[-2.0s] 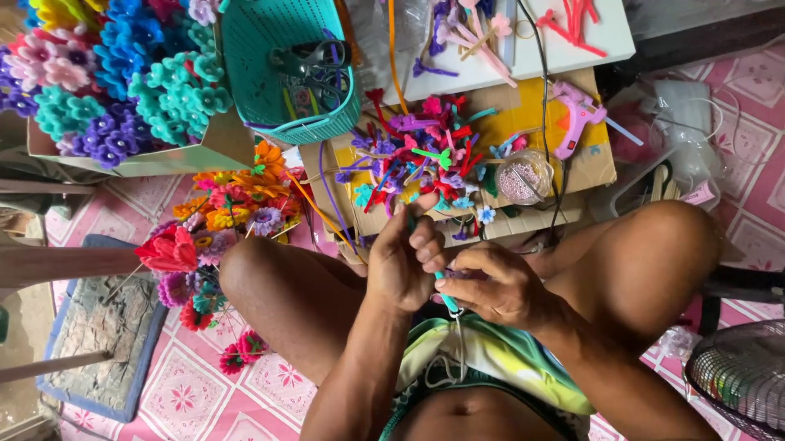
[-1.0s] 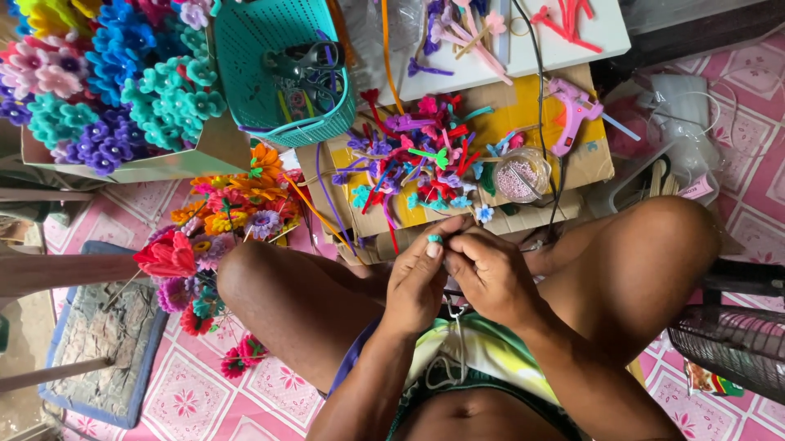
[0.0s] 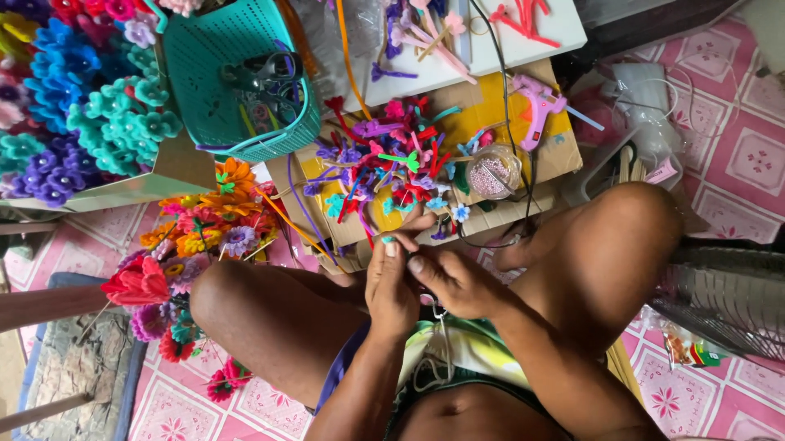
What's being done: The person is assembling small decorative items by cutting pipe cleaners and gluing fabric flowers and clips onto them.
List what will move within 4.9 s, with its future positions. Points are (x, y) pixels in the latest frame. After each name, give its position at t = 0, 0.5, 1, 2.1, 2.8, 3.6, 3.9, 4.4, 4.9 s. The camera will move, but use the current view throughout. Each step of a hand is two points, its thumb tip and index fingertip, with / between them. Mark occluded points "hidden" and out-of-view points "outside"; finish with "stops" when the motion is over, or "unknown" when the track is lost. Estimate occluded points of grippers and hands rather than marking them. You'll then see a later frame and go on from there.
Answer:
teal pipe cleaner: (392, 243) (396, 263) hidden (285, 173) (284, 164) (297, 167) (295, 171) (301, 173) (317, 181)
black-handled scissors: (261, 77) (261, 77) (261, 77) (248, 75) (342, 256) (340, 267) (345, 262) (344, 262) (353, 257)
left hand: (391, 241)/(416, 254) (374, 248)/(396, 259) (425, 310)/(426, 304) (289, 189)/(301, 166) (289, 181)/(297, 154) (302, 186)/(307, 160) (299, 190)/(304, 165) (307, 192)/(308, 165) (314, 197)/(314, 164)
right hand: (418, 255)/(418, 290) (411, 274)/(418, 292) (443, 307)/(452, 304) (286, 71)/(293, 69) (367, 314)/(347, 254) (364, 321)/(349, 269) (370, 322)/(354, 263) (375, 316)/(352, 266) (387, 297)/(372, 279)

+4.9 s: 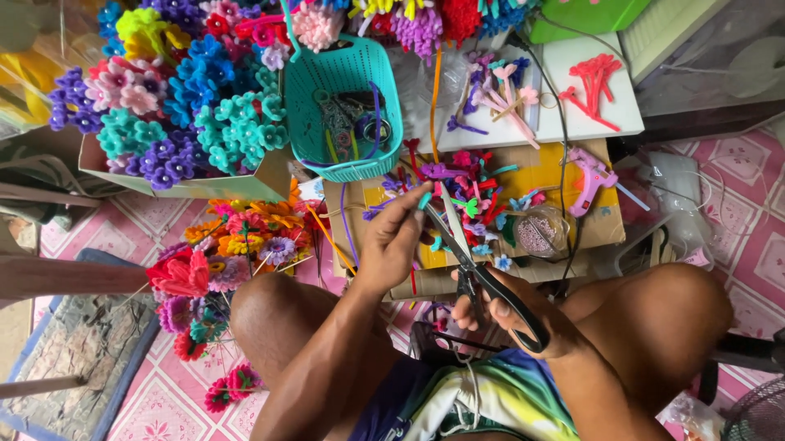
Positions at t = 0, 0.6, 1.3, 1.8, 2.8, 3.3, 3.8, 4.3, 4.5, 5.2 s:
teal pipe cleaner: (424, 201) (444, 215) (456, 224) (505, 279) (474, 241) (471, 235) (469, 236) (487, 237) (479, 239) (398, 207)
black-handled scissors: (470, 267) (466, 272) (467, 281) (496, 270) (525, 287) (495, 316) (495, 314) (496, 304) (486, 310) (378, 122)
left hand: (417, 214)/(426, 186) (433, 229)/(439, 222) (441, 234)/(441, 234) (471, 283)/(482, 246) (470, 264)/(476, 256) (460, 262)/(468, 252) (455, 260)/(467, 252) (467, 262)/(478, 260) (465, 263)/(475, 257) (415, 233)/(422, 231)
right hand: (496, 307)/(467, 293) (484, 320)/(451, 288) (466, 326)/(454, 307) (485, 283)/(496, 233) (499, 325)/(500, 292) (511, 362)/(476, 319) (515, 365)/(472, 324) (516, 346)/(470, 318) (488, 349)/(470, 326) (411, 139)/(410, 104)

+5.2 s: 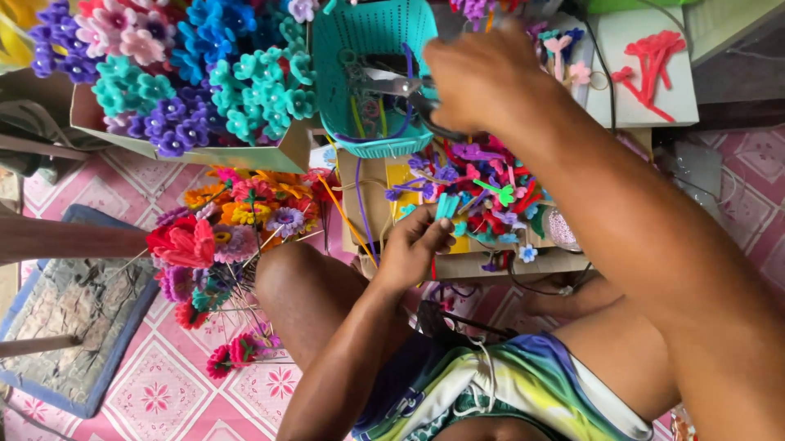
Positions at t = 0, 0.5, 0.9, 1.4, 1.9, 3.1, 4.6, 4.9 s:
teal pipe cleaner: (446, 207) (456, 208) (505, 254) (508, 283) (607, 105) (591, 96) stops
black-handled scissors: (415, 91) (402, 78) stops
light pink pipe cleaner flower: hidden hidden hidden hidden hidden (597, 195) (563, 170) (528, 178)
left hand: (445, 223)/(452, 221) (451, 226)/(458, 220) (494, 266)/(495, 270) (497, 287)/(496, 292) (395, 280)/(395, 260) (539, 370)/(534, 323) (485, 213)/(494, 175) (515, 210)/(504, 163)
right hand: (453, 115)/(454, 71) (457, 94)/(459, 68) (500, 261)/(494, 251) (510, 284)/(501, 282) (615, 119)/(620, 114) (499, 341)/(468, 311) (563, 175)/(563, 169) (532, 182)/(532, 171)

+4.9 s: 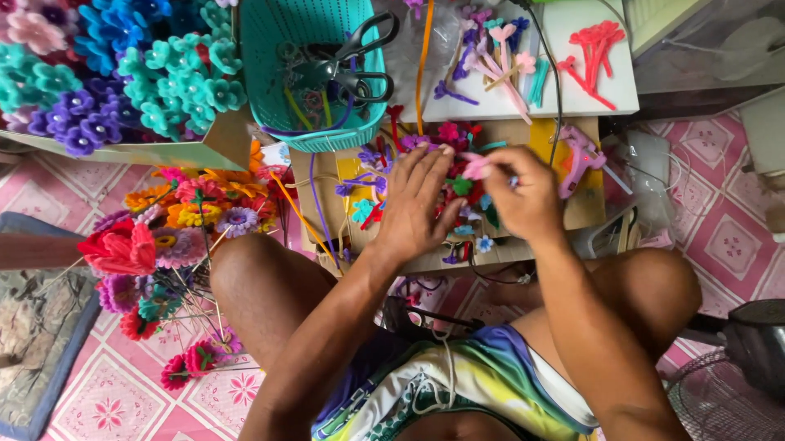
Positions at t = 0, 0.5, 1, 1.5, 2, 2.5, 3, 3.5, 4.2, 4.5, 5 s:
green pipe cleaner flower: (461, 185) (447, 177) (510, 142) (522, 162) (489, 200) (478, 173) stops
light pink pipe cleaner flower: (476, 167) (394, 189) (421, 205) (435, 210) (445, 200) (385, 178) (400, 187) (393, 191) (314, 187) (336, 187) (349, 187)
light pink pipe cleaner flower: hidden hidden (489, 154) (488, 162) (467, 178) (422, 178) (432, 188) (416, 186) (340, 183) (369, 198) (368, 184)
left hand: (468, 200)/(454, 152) (396, 194)/(403, 191) (419, 214)/(426, 197) (435, 212)/(445, 194) (447, 204)/(459, 198) (397, 185)/(408, 191) (410, 193)/(425, 202) (409, 195)/(417, 182) (328, 179)/(337, 174) (342, 184)/(355, 177) (354, 183)/(361, 173)
right hand: (483, 170)/(482, 160) (452, 180)/(448, 165) (494, 153)/(490, 143) (490, 161)/(487, 148) (473, 178)/(463, 168) (460, 173)/(467, 136) (423, 207)/(420, 195) (429, 203)/(412, 200) (403, 164)/(398, 161) (385, 181)/(381, 182) (390, 173)/(382, 173)

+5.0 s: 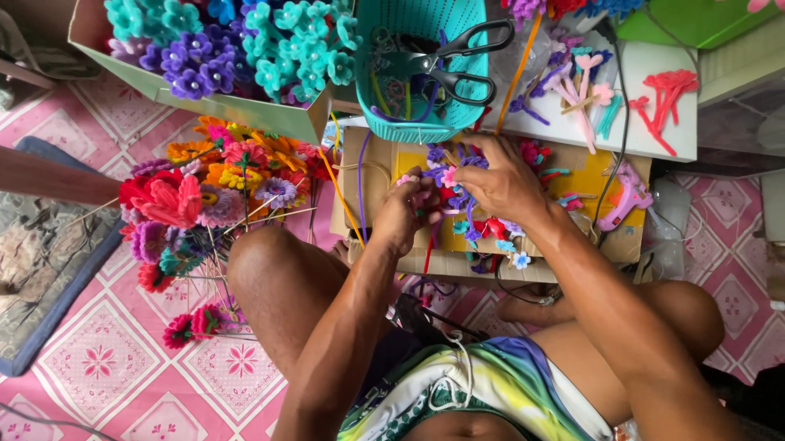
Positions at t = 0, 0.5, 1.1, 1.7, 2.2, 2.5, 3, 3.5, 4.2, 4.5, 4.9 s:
pink glue gun: (629, 194) (629, 194) (629, 194) (629, 194) (629, 194) (629, 194) (629, 194) (627, 203) (652, 367) (625, 352) (614, 344)
light pink pipe cleaner flower: (406, 181) (409, 181) (460, 209) (472, 227) (533, 204) (563, 193) stops
light pink pipe cleaner flower: (415, 183) (417, 183) (469, 209) (486, 226) (528, 212) (550, 205) (580, 195) stops
pink flower with tan stem: (450, 176) (546, 132) (500, 191) (561, 217) (670, 242) (644, 244) (583, 253) (569, 252) (558, 265) (557, 275) (556, 277)
left hand: (416, 179)/(419, 170) (422, 179)/(421, 167) (493, 223)/(496, 209) (516, 234)/(515, 232) (600, 187)/(600, 177) (617, 198)/(630, 177) (581, 263)/(583, 269) (568, 262)/(565, 266) (547, 272)/(559, 262) (550, 279)/(560, 271) (548, 281)/(561, 272)
right hand: (460, 177)/(452, 175) (554, 142)/(551, 138) (509, 202)/(507, 195) (548, 229)/(549, 224) (657, 250)/(656, 248) (636, 256)/(637, 256) (624, 242)/(616, 235) (617, 223)/(617, 225) (615, 379)/(625, 350) (596, 361)/(601, 346) (587, 358)/(591, 351)

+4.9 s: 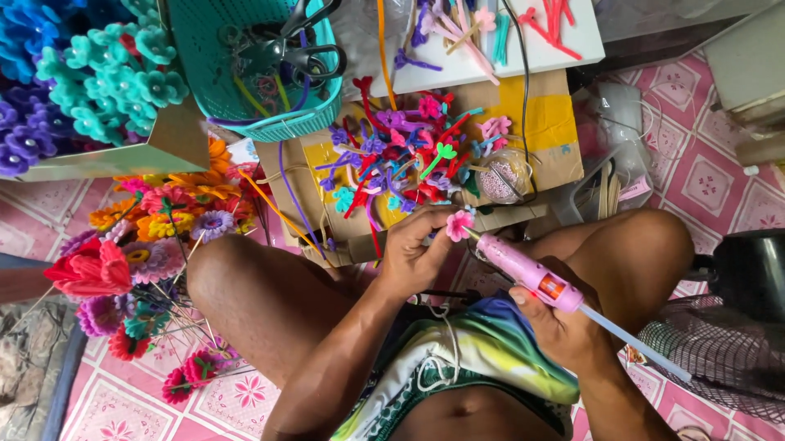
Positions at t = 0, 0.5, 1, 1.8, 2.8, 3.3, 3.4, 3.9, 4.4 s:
pink glue gun: (530, 273) (530, 273) (543, 268) (546, 118) (562, 123) stops
pink flower with tan stem: (460, 225) (463, 226) (462, 222) (443, 207) (452, 205) (453, 206) (453, 207) stops
metal tweezers: (508, 183) (508, 183) (508, 183) (508, 183) (522, 180) (528, 172) (527, 171) stops
left hand: (454, 232)/(462, 218) (456, 232)/(465, 220) (456, 230)/(463, 217) (439, 214)/(445, 212) (448, 211)/(454, 210) (450, 212)/(457, 209) (450, 212)/(456, 210) (453, 216)/(459, 214) (453, 220)/(460, 217)
right hand: (515, 294)/(520, 285) (517, 293)/(519, 284) (528, 292)/(525, 275) (544, 127)/(546, 142) (517, 195)/(508, 182) (515, 174)/(516, 171) (515, 175)/(515, 167) stops

